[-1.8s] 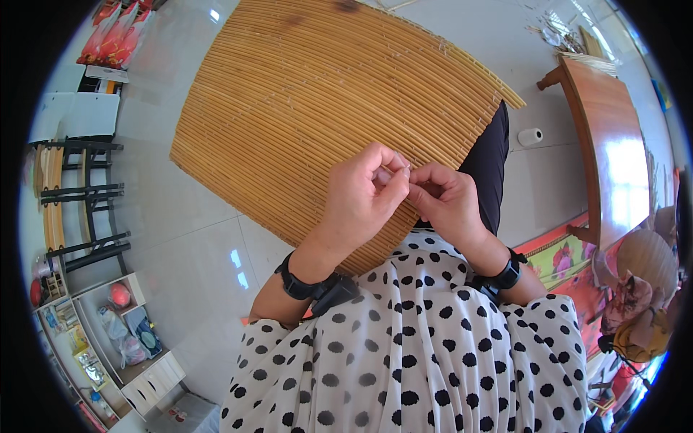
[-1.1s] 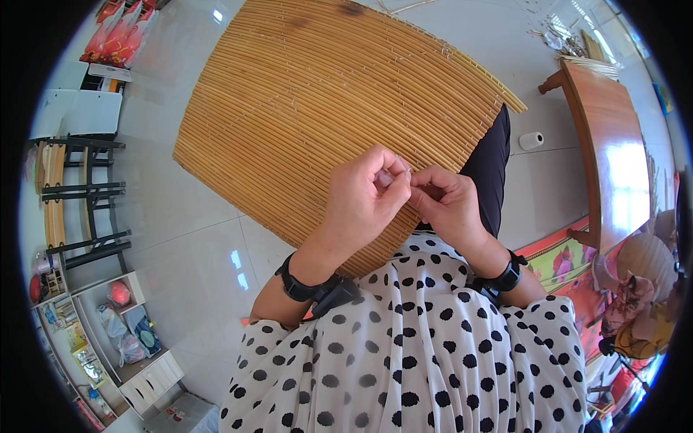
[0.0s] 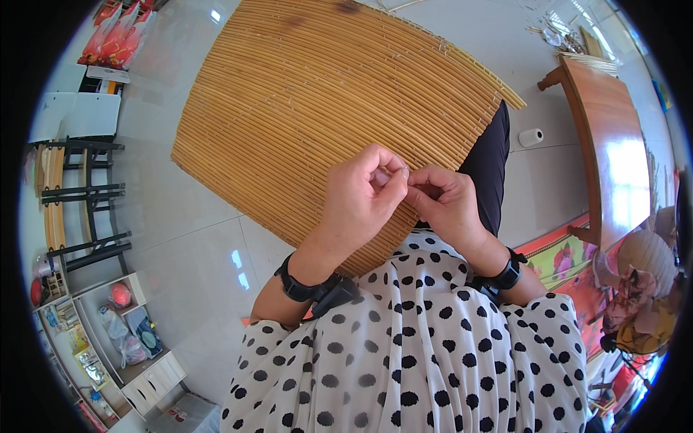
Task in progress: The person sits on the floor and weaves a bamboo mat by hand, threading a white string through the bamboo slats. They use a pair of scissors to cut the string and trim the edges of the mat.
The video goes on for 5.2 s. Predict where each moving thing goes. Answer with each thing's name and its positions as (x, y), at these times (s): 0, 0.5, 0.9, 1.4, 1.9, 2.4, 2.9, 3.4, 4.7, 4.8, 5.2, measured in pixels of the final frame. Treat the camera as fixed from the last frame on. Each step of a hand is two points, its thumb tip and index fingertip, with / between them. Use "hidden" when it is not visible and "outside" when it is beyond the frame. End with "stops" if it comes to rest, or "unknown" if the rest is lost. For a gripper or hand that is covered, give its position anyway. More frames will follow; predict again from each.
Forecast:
short white string: hidden hidden (402, 167) (413, 182) (416, 181) (427, 214) (419, 183) (378, 198) (387, 201) (387, 202) hidden
metal sewing needle: hidden hidden hidden (406, 183) (408, 184) (409, 184) (411, 184) (381, 194) (383, 204) (383, 204) hidden
left hand: (401, 175)/(397, 171) (403, 173)/(399, 170) (400, 177)/(397, 179) (409, 189)/(406, 188) (420, 194)/(411, 174) (424, 205)/(420, 180) (402, 195)/(402, 188) (376, 186)/(380, 175) (361, 213)/(370, 204) (360, 214)/(370, 204) (379, 217)/(378, 215)
right hand: (401, 189)/(401, 186) (400, 190)/(401, 190) (410, 179)/(407, 168) (414, 177)/(410, 179) (424, 171)/(415, 179) (421, 171)/(412, 181) (424, 173)/(417, 181) (437, 207)/(438, 216) (408, 207)/(402, 208) stops

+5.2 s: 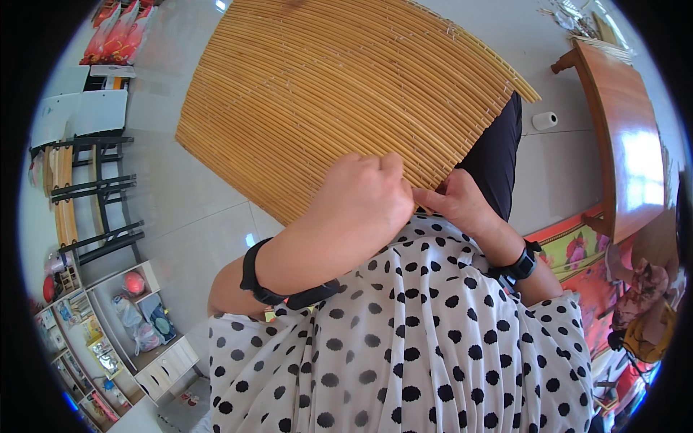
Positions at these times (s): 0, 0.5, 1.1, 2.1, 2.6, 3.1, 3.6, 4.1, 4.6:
bamboo slat mat: (340, 97) (345, 97) (343, 100) (328, 104) (304, 140) outside hidden outside outside
short white string: hidden hidden hidden (390, 189) (375, 182) hidden hidden hidden hidden
left hand: (383, 199)/(381, 198) (388, 193)/(390, 177) (392, 185)/(387, 182) (366, 176)/(369, 173) (156, 185)/(146, 165) (189, 138)/(144, 147) unknown
right hand: (413, 191)/(414, 191) (415, 184)/(414, 181) (419, 184)/(420, 192) (433, 183)/(416, 174) (421, 181)/(399, 170) outside unknown

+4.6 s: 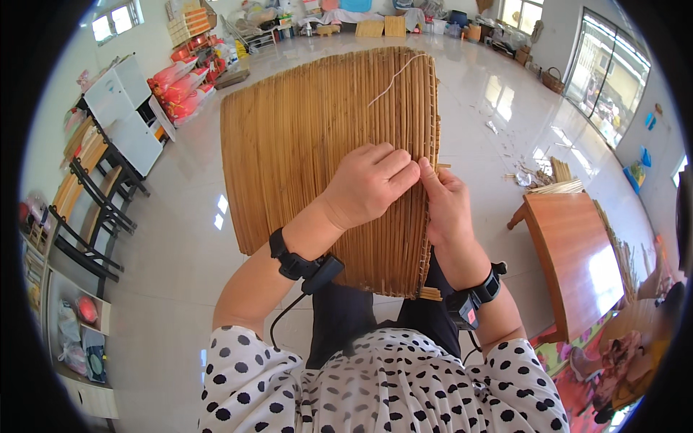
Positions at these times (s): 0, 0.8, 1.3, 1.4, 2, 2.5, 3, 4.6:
bamboo slat mat: (336, 162) (349, 191) (381, 198) (393, 193) (384, 152) (360, 110) (310, 170) (372, 146)
short white string: hidden (408, 216) (425, 226) (427, 222) (422, 220) (370, 207) (324, 248) (397, 197)
left hand: (403, 179)/(407, 173) (281, 188)/(295, 182) (279, 255)/(284, 256) (300, 253)/(304, 253) (413, 233)/(409, 225) (359, 216)/(365, 206) (295, 248)/(308, 237) (387, 205)/(383, 204)
right hand: (422, 158)/(415, 175) (439, 187)/(424, 192) (458, 211)/(446, 211) (460, 209)/(449, 209) (445, 216)/(435, 211) (389, 219)/(405, 194) (346, 274)/(339, 254) (414, 196)/(424, 189)

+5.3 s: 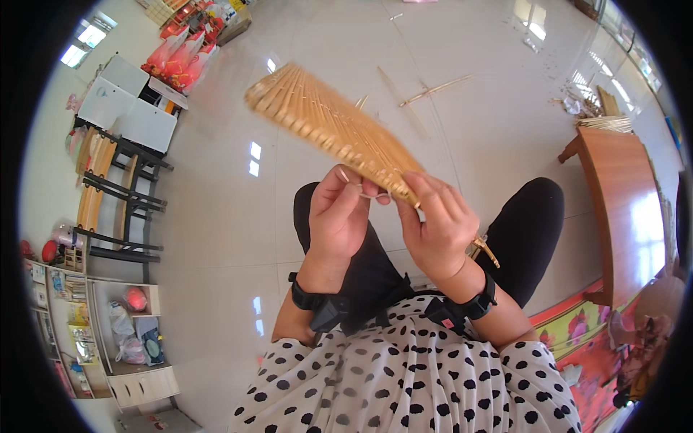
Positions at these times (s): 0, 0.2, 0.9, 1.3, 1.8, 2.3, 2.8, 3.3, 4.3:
bamboo slat mat: (336, 130) (340, 149) (321, 149) (307, 148) (300, 150) (307, 144) (359, 138) (356, 128) (414, 145)
short white string: (368, 195) (359, 196) (342, 213) (341, 212) (338, 214) (347, 212) (357, 209) (359, 203) (372, 190)
left hand: (348, 181)/(358, 181) (311, 210)/(323, 199) (297, 226)/(309, 211) (295, 225)/(309, 206) (291, 226)/(305, 203) (299, 212)/(316, 185) (342, 186)/(355, 173) (343, 182)/(356, 168) (356, 173)/(365, 180)
right hand: (409, 191)/(411, 177) (375, 229)/(369, 207) (357, 239)/(350, 217) (346, 240)/(345, 218) (340, 243)/(338, 227) (341, 258)/(354, 208) (371, 220)/(383, 191) (371, 216)/(387, 187) (374, 205)/(407, 179)

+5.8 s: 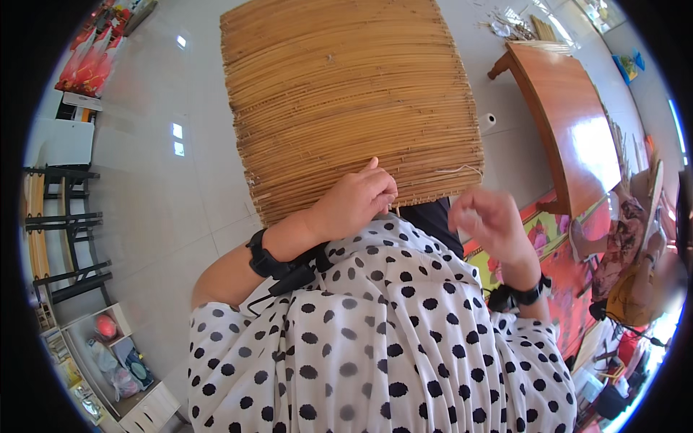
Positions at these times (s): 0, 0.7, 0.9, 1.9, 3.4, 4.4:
bamboo slat mat: (349, 97) (337, 104) stops
short white string: (390, 208) (389, 170) (389, 171) (389, 171) (392, 163) (398, 167)
left hand: (387, 194)/(386, 199) (353, 162)/(348, 155) (351, 159)/(347, 157) (350, 163)/(345, 162) (352, 175)/(350, 175) (397, 173)/(399, 173)
right hand: (447, 216)/(450, 217) (395, 190)/(400, 175) (395, 190)/(398, 182) (393, 191)/(398, 185) (403, 172)/(405, 172) (402, 180)/(404, 174)

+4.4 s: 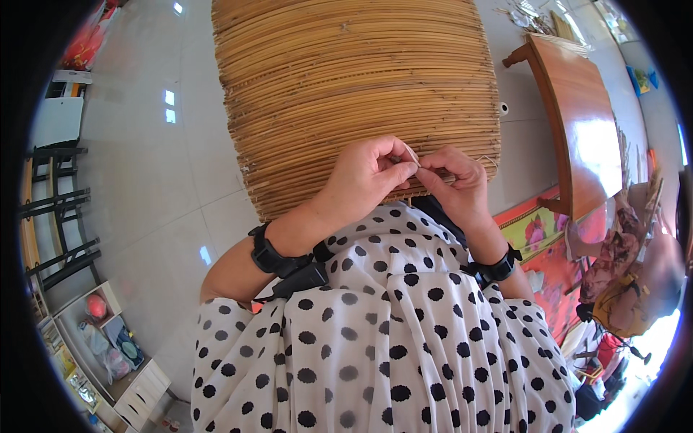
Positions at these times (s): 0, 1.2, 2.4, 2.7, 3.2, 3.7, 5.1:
short white string: (415, 159) (412, 161) (415, 158) (413, 158) (417, 170) (425, 162) (405, 177)
left hand: (414, 166)/(416, 165) (407, 164)/(408, 166) (407, 167)/(406, 166) (410, 173)/(408, 165) (399, 182)/(397, 183) (389, 185)/(388, 184) (396, 176)/(401, 174)
right hand: (417, 173)/(420, 167) (420, 173)/(420, 168) (424, 170)/(427, 167) (420, 171)/(422, 168) (432, 167)/(435, 166) (442, 164)/(447, 163) (410, 181)/(415, 170)

